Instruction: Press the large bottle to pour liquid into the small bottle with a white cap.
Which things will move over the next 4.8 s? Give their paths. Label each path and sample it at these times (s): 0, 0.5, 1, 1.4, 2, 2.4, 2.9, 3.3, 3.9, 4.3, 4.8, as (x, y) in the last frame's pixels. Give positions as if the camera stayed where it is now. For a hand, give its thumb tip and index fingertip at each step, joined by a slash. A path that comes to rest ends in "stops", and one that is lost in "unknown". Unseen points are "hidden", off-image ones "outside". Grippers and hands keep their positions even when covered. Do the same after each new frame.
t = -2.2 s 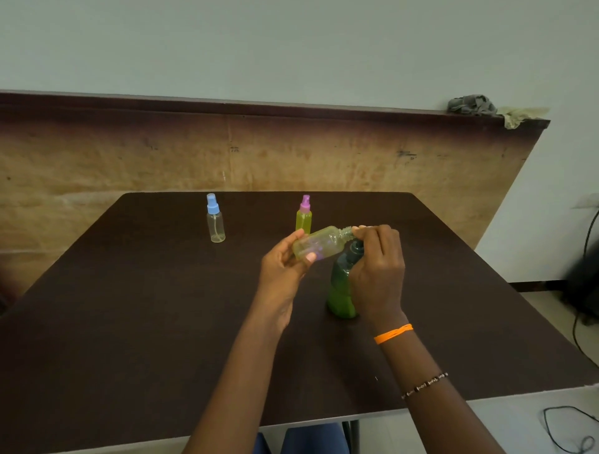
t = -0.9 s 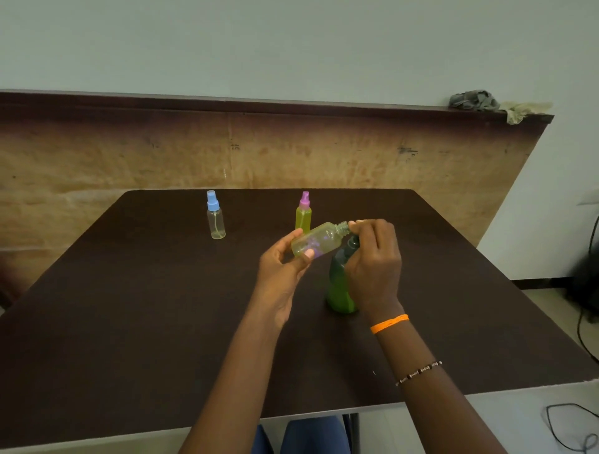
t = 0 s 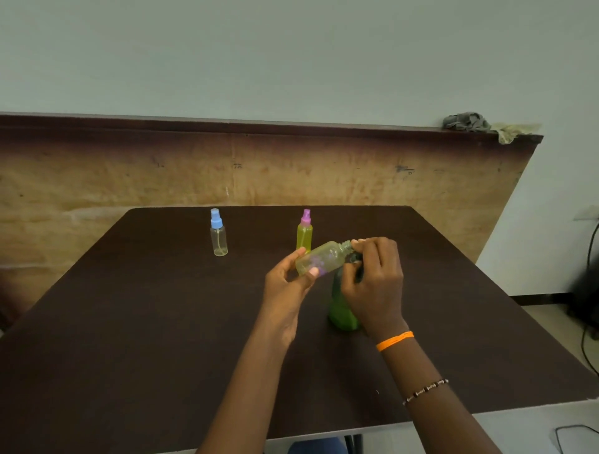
right hand: (361, 260)/(356, 249) (363, 257)/(356, 250) (362, 249)/(358, 251) (367, 256)/(357, 251) (368, 246)/(358, 245) (371, 247)/(357, 247) (373, 244)/(356, 244) (375, 247)/(357, 245) (375, 243)/(359, 244) (374, 248)/(358, 245) (378, 243)/(361, 243)

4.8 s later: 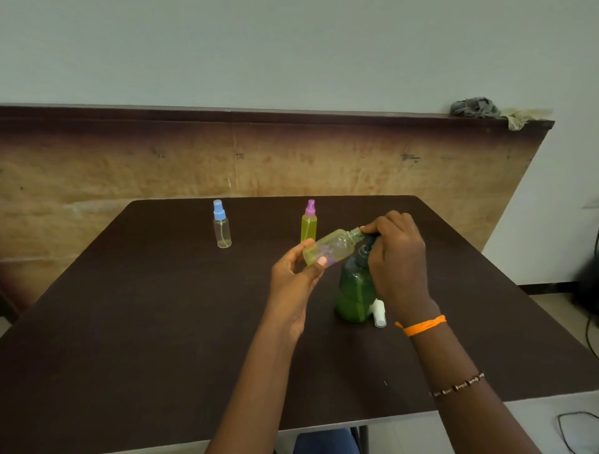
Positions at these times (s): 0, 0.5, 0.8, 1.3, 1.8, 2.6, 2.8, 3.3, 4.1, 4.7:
right hand: (386, 233)/(368, 233) (381, 233)/(366, 234) (384, 233)/(369, 235) (381, 239)/(366, 233) (380, 237)/(366, 234) (383, 235)/(365, 233) (381, 237)/(366, 233) (382, 245)/(367, 232) (378, 238)/(364, 234) (371, 249)/(364, 240)

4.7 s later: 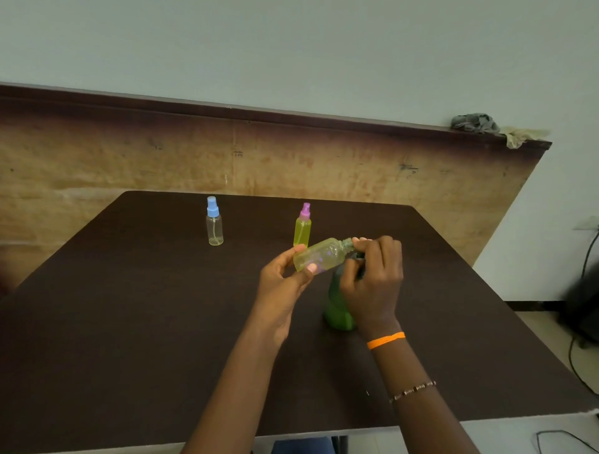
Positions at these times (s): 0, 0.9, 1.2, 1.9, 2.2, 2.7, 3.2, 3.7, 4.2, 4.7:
right hand: (362, 256)/(356, 247) (369, 254)/(356, 244) (372, 245)/(358, 239) (373, 246)/(357, 245) (375, 245)/(359, 240) (376, 246)/(361, 243) (380, 245)/(362, 243) (379, 240)/(361, 249) (371, 248)/(359, 246) (373, 243)/(359, 240)

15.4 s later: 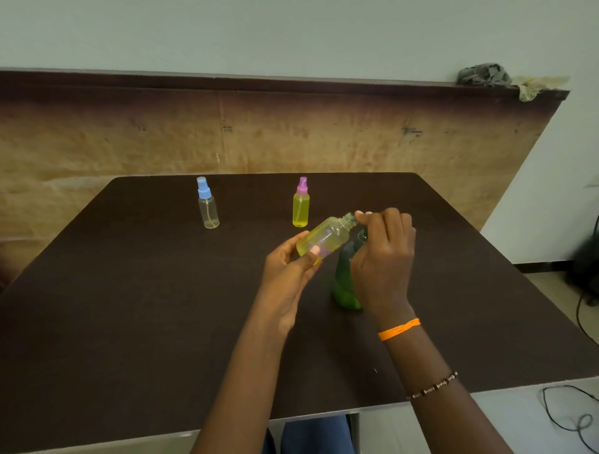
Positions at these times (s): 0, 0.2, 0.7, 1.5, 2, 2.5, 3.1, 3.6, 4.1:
right hand: (379, 219)/(364, 222) (382, 217)/(367, 219) (379, 223)/(364, 216) (369, 234)/(362, 223) (372, 224)/(363, 213) (367, 230)/(361, 213) (372, 228)/(363, 215) (376, 230)/(365, 220) (386, 212)/(367, 222)

